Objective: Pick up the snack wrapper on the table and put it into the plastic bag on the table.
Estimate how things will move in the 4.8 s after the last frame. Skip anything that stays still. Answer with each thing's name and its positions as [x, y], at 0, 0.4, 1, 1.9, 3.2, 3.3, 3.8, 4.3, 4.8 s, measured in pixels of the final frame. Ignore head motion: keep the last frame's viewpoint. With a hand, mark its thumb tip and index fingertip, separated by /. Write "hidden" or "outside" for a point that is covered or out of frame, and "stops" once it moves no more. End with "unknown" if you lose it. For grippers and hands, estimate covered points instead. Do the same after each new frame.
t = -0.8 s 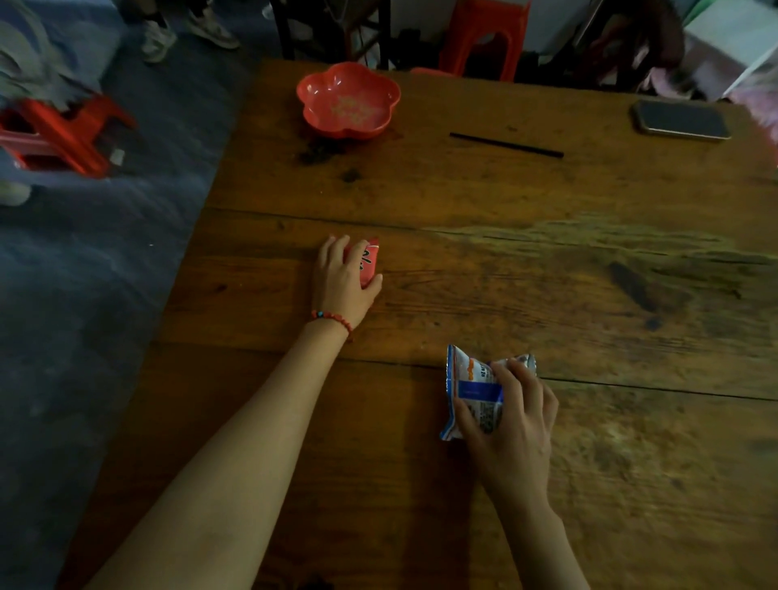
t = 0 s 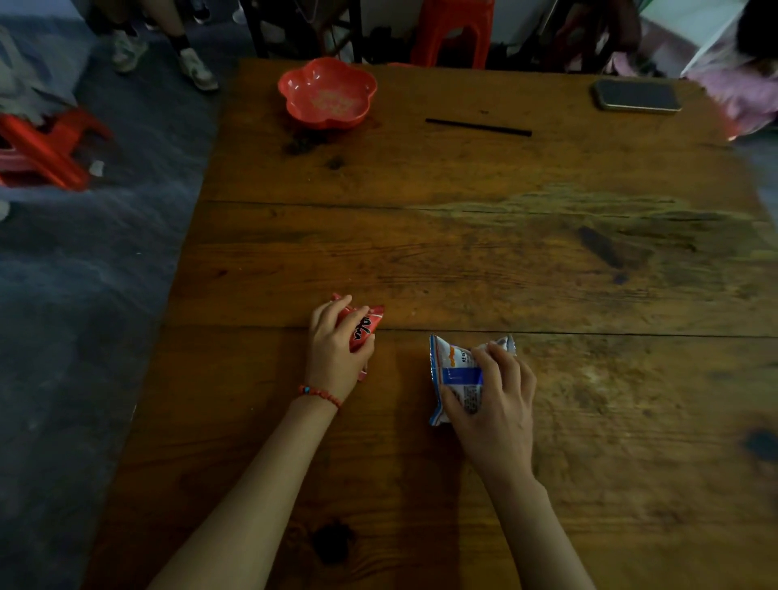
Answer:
red snack wrapper: [361, 331] [374, 358] [504, 429] outside outside outside outside outside outside
blue and white snack packet: [468, 377] [481, 403] [621, 505] outside outside outside outside outside outside
left hand: [368, 340]/[364, 310] [381, 362]/[378, 335] [510, 439]/[513, 407] outside outside outside outside outside outside
right hand: [443, 383]/[477, 347] [454, 412]/[490, 373] [588, 500]/[641, 471] outside outside outside outside outside outside

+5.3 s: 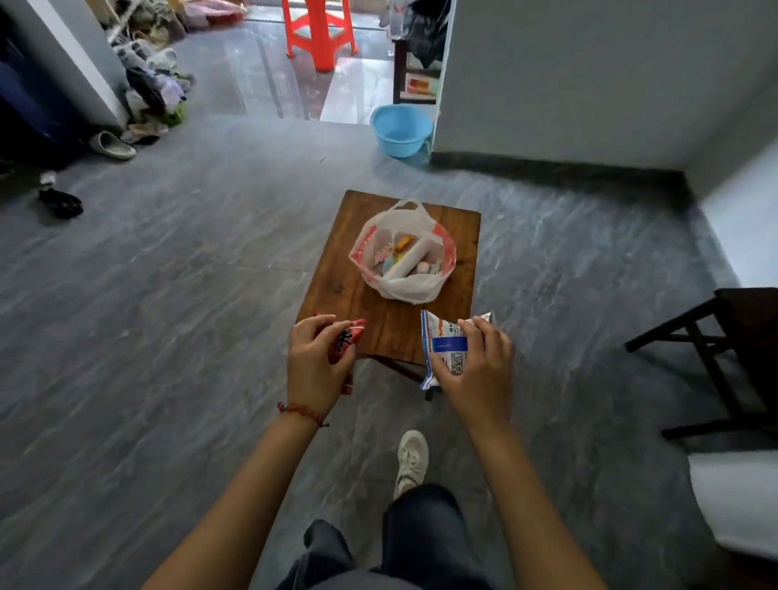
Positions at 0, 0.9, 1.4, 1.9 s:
red snack wrapper: [344, 348] [387, 233] [402, 248] [405, 250]
blue and white snack packet: [455, 346] [446, 238] [444, 247] [446, 248]
left hand: [353, 343]/[347, 325] [395, 235]/[389, 226] [407, 247]/[403, 240] [410, 250]/[405, 243]
right hand: [433, 355]/[463, 321] [431, 241]/[451, 226] [430, 251]/[449, 237] [432, 252]/[451, 239]

